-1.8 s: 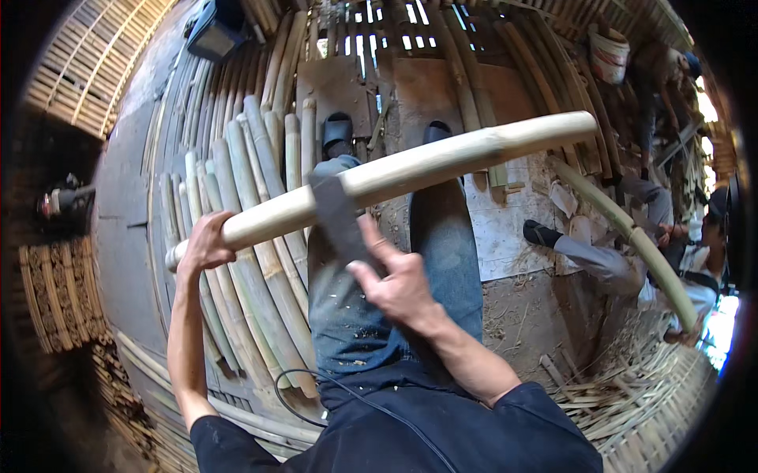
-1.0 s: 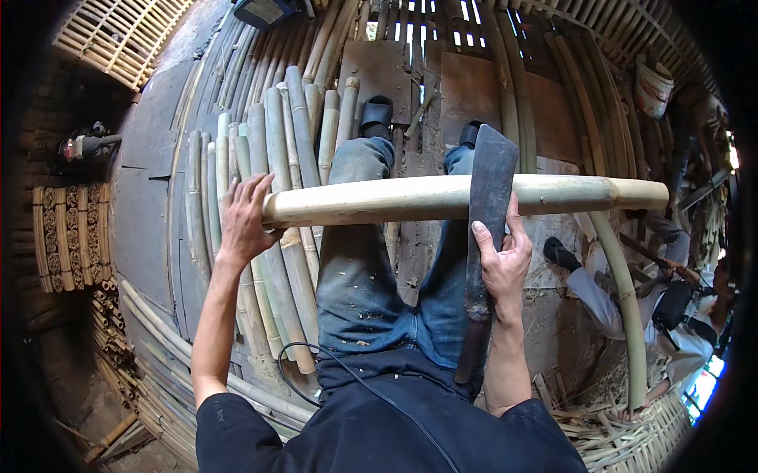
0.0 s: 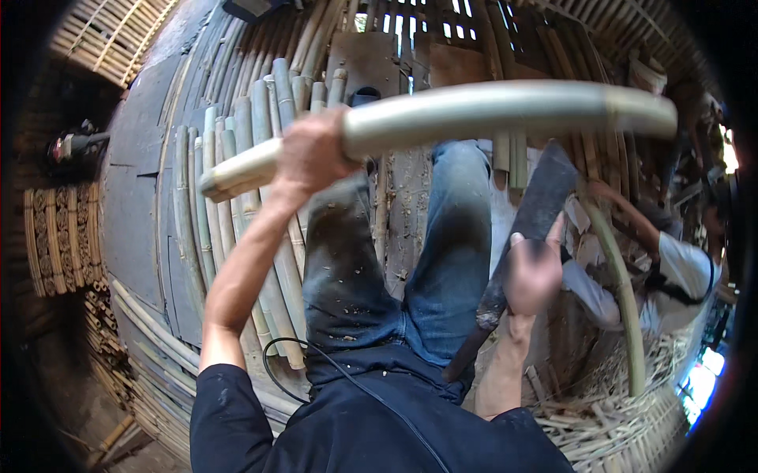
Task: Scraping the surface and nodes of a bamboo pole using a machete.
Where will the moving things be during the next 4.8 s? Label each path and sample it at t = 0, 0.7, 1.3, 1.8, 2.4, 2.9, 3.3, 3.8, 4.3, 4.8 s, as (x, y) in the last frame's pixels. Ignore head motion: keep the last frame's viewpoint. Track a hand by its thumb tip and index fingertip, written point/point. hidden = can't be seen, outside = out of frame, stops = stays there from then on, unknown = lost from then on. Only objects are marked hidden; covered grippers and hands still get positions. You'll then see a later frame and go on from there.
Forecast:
machete: (523, 242) (492, 247) (470, 243) (425, 218) (407, 218) (430, 194) (416, 188) (447, 185) (429, 202) (416, 212)
pale scraped bamboo pole: (426, 116) (168, 171) (299, 226) (285, 206) (327, 213) (294, 244) (289, 240) (287, 242) (296, 238) (314, 245)
left hand: (356, 154)/(345, 116) (172, 154)/(167, 146) (254, 226)/(277, 212) (267, 226)/(255, 195) (314, 268)/(291, 223) (265, 292)/(259, 240) (254, 286)/(250, 235) (251, 284)/(253, 235) (259, 284)/(267, 232) (276, 281)/(288, 234)
right hand: (519, 234)/(553, 209) (483, 247)/(517, 208) (460, 242)/(498, 197) (418, 238)/(444, 173) (408, 251)/(410, 214) (421, 235)/(416, 182) (414, 233)/(404, 180) (436, 225)/(433, 171) (421, 249)/(408, 199) (416, 253)/(408, 208)

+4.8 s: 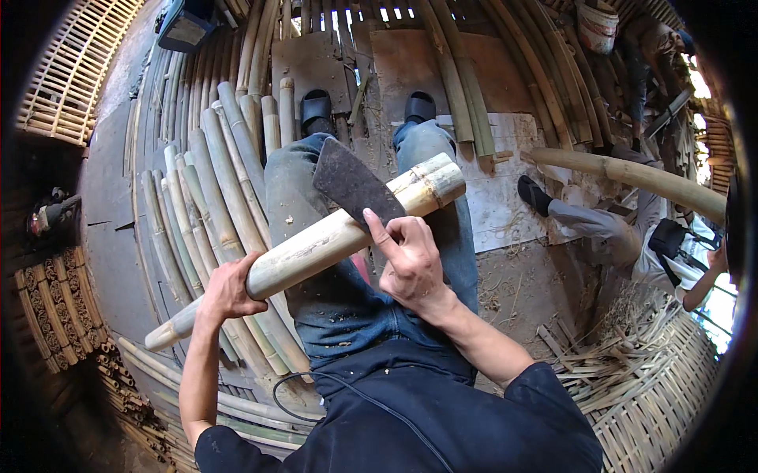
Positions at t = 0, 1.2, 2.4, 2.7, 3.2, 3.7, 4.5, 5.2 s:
machete: (377, 210) (338, 254) (340, 203) (347, 174) (368, 154) (387, 134) (374, 200) (353, 185)
pale scraped bamboo pole: (290, 263) (282, 261) (271, 255) (275, 254) (275, 255) (264, 255) (267, 249) (275, 269)
left hand: (262, 306)/(263, 258) (259, 306)/(263, 257) (249, 304)/(258, 261) (251, 304)/(258, 262) (259, 303)/(262, 263) (245, 306)/(250, 265) (259, 299)/(256, 265) (247, 315)/(252, 283)
right hand: (387, 250)/(367, 209) (348, 274)/(312, 241) (339, 220)/(318, 184) (353, 208)/(321, 176) (363, 184)/(344, 150) (388, 173)/(372, 125) (365, 243)/(336, 205) (364, 242)/(334, 198)

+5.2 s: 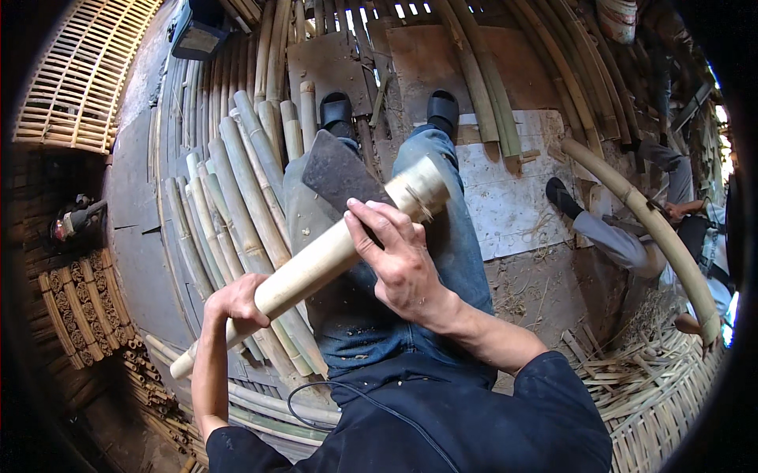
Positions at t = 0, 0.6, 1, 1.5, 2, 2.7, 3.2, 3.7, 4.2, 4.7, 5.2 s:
machete: (367, 201) (345, 214) (383, 183) (361, 208) (346, 229) (441, 167) (432, 158) (381, 173) (352, 204) (352, 209) (342, 229)
pale scraped bamboo pole: (296, 278) (310, 272) (312, 267) (314, 271) (313, 276) (315, 273) (304, 263) (303, 264) (305, 260) (302, 261) (297, 265)
left hand: (268, 324)/(273, 291) (297, 307)/(295, 268) (294, 307)/(292, 268) (298, 306)/(292, 271) (297, 304)/(291, 271) (298, 302)/(287, 271) (288, 308)/(294, 267) (285, 306)/(290, 273) (282, 301)/(291, 273) (278, 304)/(290, 278) (276, 303)/(294, 280)
right hand: (380, 259)/(347, 216) (367, 268)/(333, 229) (394, 244)/(373, 198) (377, 261)/(353, 221) (358, 278)/(328, 245) (442, 223)/(424, 169) (431, 223)/(412, 168) (397, 236)/(370, 190) (377, 262)/(344, 220) (379, 273)/(343, 230) (364, 274)/(329, 241)

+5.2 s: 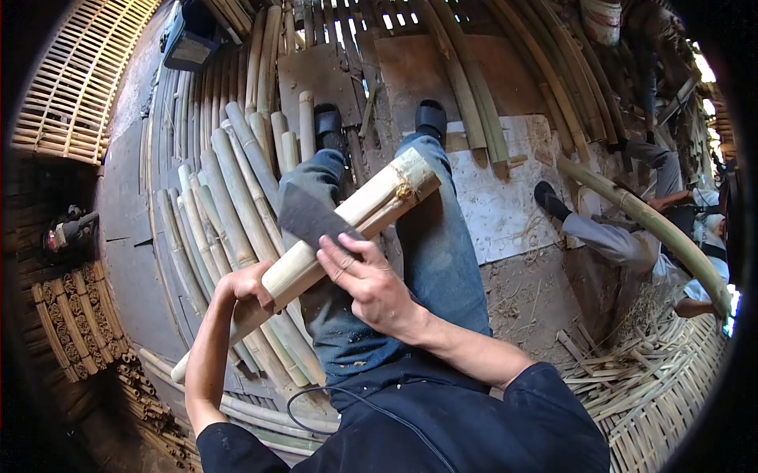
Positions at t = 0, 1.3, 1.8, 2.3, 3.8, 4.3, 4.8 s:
machete: (336, 236) (360, 191) (348, 218) (341, 229) (335, 217) (326, 242) (333, 240)
left hand: (272, 313)/(289, 290) (274, 316)/(293, 288) (275, 311)/(298, 283) (305, 288)/(282, 230) (306, 298)/(297, 228) (299, 298)/(295, 235) (289, 298)/(296, 238)
right hand: (359, 280)/(324, 248) (391, 254)/(358, 213) (375, 265)/(346, 225) (361, 276)/(328, 248) (363, 263)/(331, 226) (350, 277)/(317, 247) (360, 277)/(327, 247)

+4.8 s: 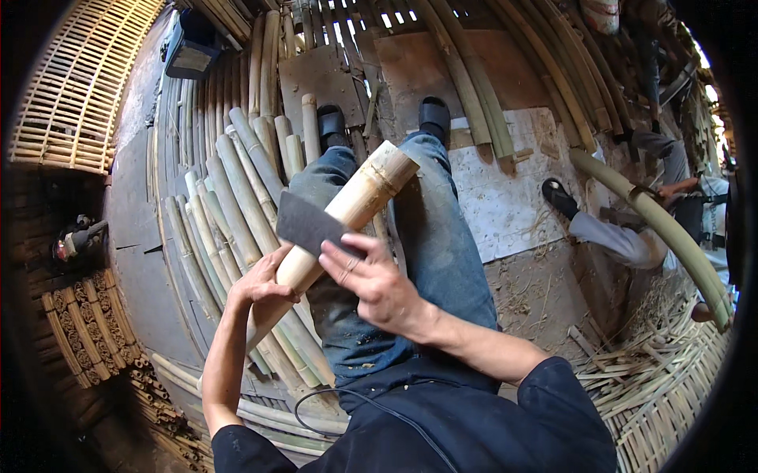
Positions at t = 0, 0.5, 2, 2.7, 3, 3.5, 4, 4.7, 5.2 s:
machete: (336, 242) (375, 185) (457, 229) (459, 241) (459, 236) (463, 237) (484, 194) (501, 173) (501, 183)
pale scraped bamboo pole: (296, 272) (284, 268) (254, 259) (257, 293) (241, 289) (235, 285) (232, 293) stops
greenish bamboo pole: (464, 77) (464, 77) (464, 77) (464, 77) (464, 77) (464, 77) (464, 77) (457, 76) (390, 63)
left hand: (296, 301)/(301, 242) (274, 312)/(254, 254) (241, 319)/(250, 294) (271, 290)/(236, 283) (255, 300)/(223, 289) (258, 297)/(242, 292) (298, 151)/(290, 134) (493, 150)/(472, 144) (379, 153)/(373, 146)
right hand: (365, 278)/(330, 250) (395, 240)/(360, 199) (450, 218)/(443, 161) (469, 255)/(461, 190) (466, 254)/(461, 188) (471, 255)/(467, 190) (513, 228)/(463, 175) (523, 195)/(511, 194) (507, 198)/(481, 172)

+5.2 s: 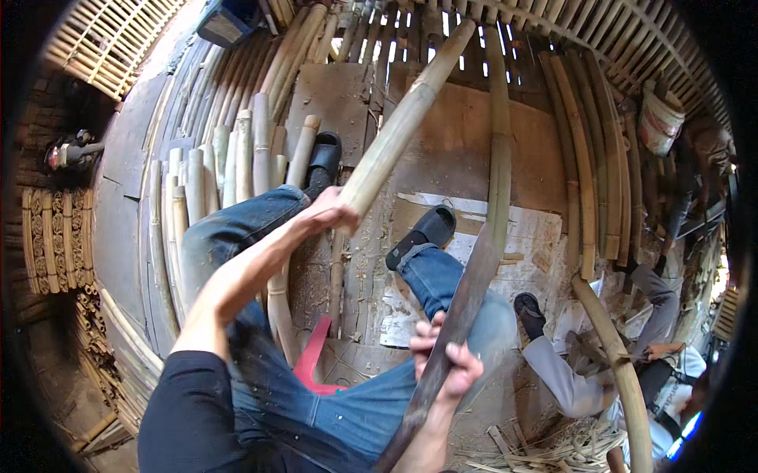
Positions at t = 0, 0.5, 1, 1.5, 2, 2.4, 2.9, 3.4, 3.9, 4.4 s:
machete: (456, 331) (443, 422) (386, 395) (408, 379) (393, 372) (272, 366) (265, 363) (331, 367) (322, 365) (258, 369)
greenish bamboo pole: (400, 128) (135, 263) (315, 362) (312, 355) (306, 357) (316, 358) (315, 359) (302, 366) (310, 363) (314, 361)
left hand: (358, 214)/(358, 200) (171, 372)/(172, 303) (197, 397)/(200, 364) (214, 366)/(207, 335) (217, 366)/(206, 340) (217, 364)/(207, 339) (218, 364)/(206, 339) (211, 362)/(199, 346) (209, 360)/(199, 344) (215, 360)/(204, 339)
right hand: (451, 353)/(443, 306) (475, 418)/(466, 369) (378, 394)/(433, 345) (400, 358)/(457, 320) (375, 358)/(426, 321) (274, 375)/(280, 336) (268, 373)/(273, 335) (323, 367)/(363, 332) (316, 368)/(349, 331) (264, 376)/(266, 340)

